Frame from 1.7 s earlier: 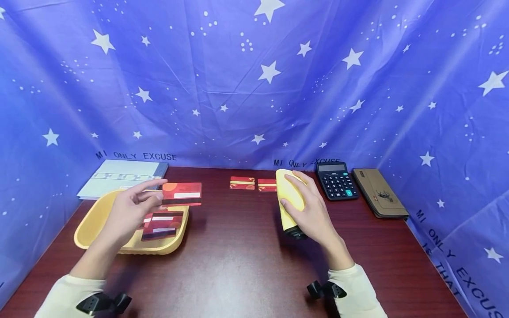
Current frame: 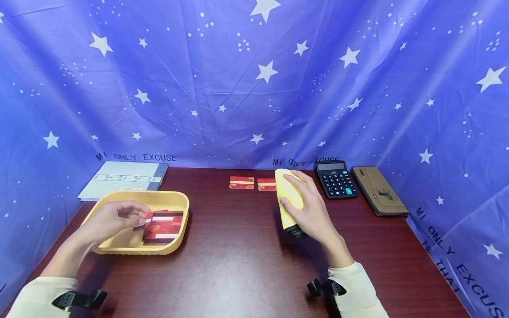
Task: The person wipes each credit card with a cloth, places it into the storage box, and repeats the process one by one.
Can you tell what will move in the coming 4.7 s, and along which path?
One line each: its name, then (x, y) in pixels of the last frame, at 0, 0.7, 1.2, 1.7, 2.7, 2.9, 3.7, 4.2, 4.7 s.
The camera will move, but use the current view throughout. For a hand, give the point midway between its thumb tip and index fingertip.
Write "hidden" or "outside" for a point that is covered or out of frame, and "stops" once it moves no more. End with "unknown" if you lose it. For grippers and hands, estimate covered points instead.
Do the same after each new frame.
folded yellow cloth: (289, 201) (299, 196) stops
red credit card: (242, 183) (242, 183) (242, 183) (242, 183) (244, 182) (243, 182) (251, 174) (254, 161) (249, 181)
left hand: (150, 219) (213, 190) (239, 174) (241, 177) (237, 182) (236, 182) (243, 172) (244, 162) (239, 180)
right hand: (286, 189) (297, 185) stops

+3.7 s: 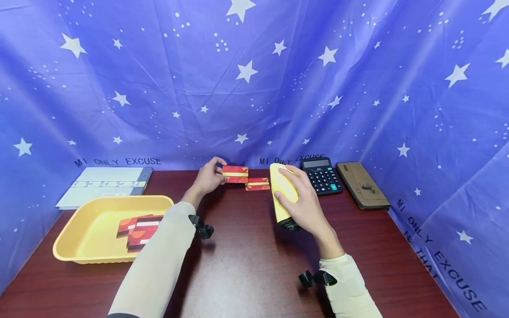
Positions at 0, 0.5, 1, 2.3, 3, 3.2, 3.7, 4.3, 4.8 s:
folded yellow cloth: (284, 194) (282, 195) (280, 195) (264, 202) (256, 208) (253, 209) (249, 213) (262, 204) (271, 200)
red credit card: (235, 174) (236, 161) (231, 181) (232, 189) (233, 191) (232, 192) (228, 194) (236, 192) (236, 189)
left hand: (228, 173) (228, 162) (223, 180) (226, 188) (232, 190) (233, 190) (235, 192) (232, 192) (226, 188)
right hand: (280, 182) (279, 182) (277, 183) (260, 192) (251, 198) (248, 200) (243, 204) (257, 194) (267, 188)

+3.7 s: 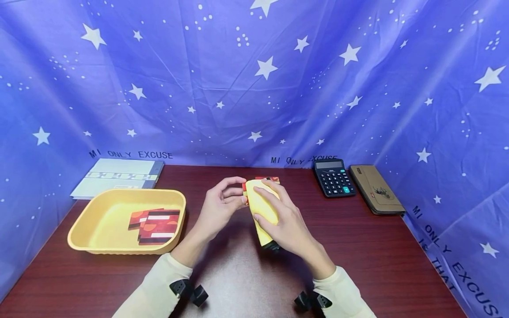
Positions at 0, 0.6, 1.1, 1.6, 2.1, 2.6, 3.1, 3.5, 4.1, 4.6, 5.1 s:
folded yellow cloth: (263, 213) (277, 204) (286, 201) (285, 201) (284, 202) (284, 202) (283, 202) (283, 202) (283, 202) (279, 204) (275, 206)
red credit card: (245, 193) (253, 191) (253, 188) (253, 188) (250, 185) (249, 184) (246, 182) (245, 182) (244, 184) (247, 187) (248, 188)
left hand: (249, 191) (246, 190) (241, 187) (240, 189) (236, 185) (237, 184) (234, 184) (233, 179) (233, 181) (237, 184) (239, 184)
right hand: (258, 204) (272, 193) (282, 189) (281, 189) (281, 189) (280, 190) (279, 191) (279, 191) (279, 190) (275, 193) (270, 196)

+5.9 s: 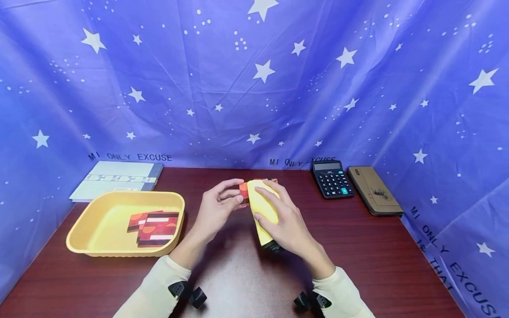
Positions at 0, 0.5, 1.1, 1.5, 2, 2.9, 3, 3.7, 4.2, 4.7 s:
folded yellow cloth: (265, 213) (262, 215) (274, 207) (281, 203) stops
red credit card: (245, 192) (243, 194) (251, 197) (254, 196) (236, 193) (179, 197) (172, 198) (157, 210) (165, 214) (176, 217)
left hand: (247, 191) (248, 192) (246, 192) (243, 190) (218, 186) (151, 189) (145, 191) (136, 201) (145, 205) (146, 206)
right hand: (259, 204) (257, 205) (269, 196) (277, 191) stops

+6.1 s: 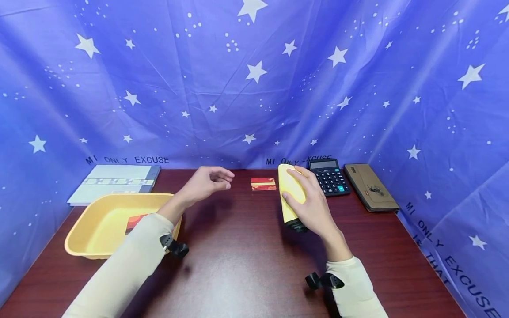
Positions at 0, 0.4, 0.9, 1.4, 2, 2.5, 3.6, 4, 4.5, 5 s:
folded yellow cloth: (292, 195) (293, 195) (295, 194) (295, 194) (294, 195) (294, 195) (289, 198) (281, 200) (274, 204) (273, 205)
red credit card: (263, 184) (263, 184) (263, 184) (266, 182) (263, 182) (261, 185) (246, 187) (239, 190) (233, 186) (235, 187)
left hand: (235, 182) (246, 181) (253, 183) (258, 183) (256, 184) (254, 186) (240, 186) (236, 192) stops
right hand: (289, 183) (291, 183) (292, 182) (292, 182) (292, 182) (292, 183) (285, 185) (277, 190) (271, 193) (269, 194)

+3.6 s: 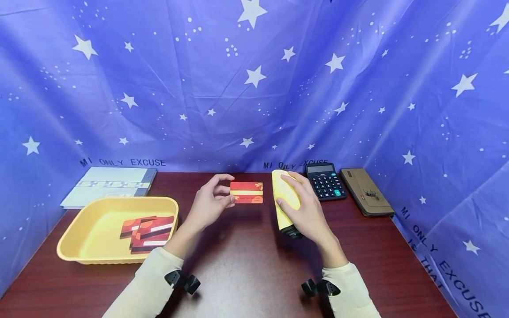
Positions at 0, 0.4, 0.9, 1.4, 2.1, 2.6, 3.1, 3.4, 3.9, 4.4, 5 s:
folded yellow cloth: (286, 202) (279, 204) (272, 208) (271, 209) (267, 210) (259, 215) (255, 218) (260, 214) (273, 206) stops
red credit card: (247, 193) (243, 197) (241, 194) (241, 194) (243, 194) (240, 197) (236, 197) (241, 199) (245, 195) (239, 190) (239, 190)
left hand: (238, 190) (234, 195) (232, 192) (233, 191) (236, 193) (241, 195) (242, 197) (242, 197) (236, 193) (228, 189) (227, 192)
right hand: (283, 189) (275, 193) (268, 197) (267, 198) (263, 200) (254, 206) (251, 208) (257, 204) (269, 195) stops

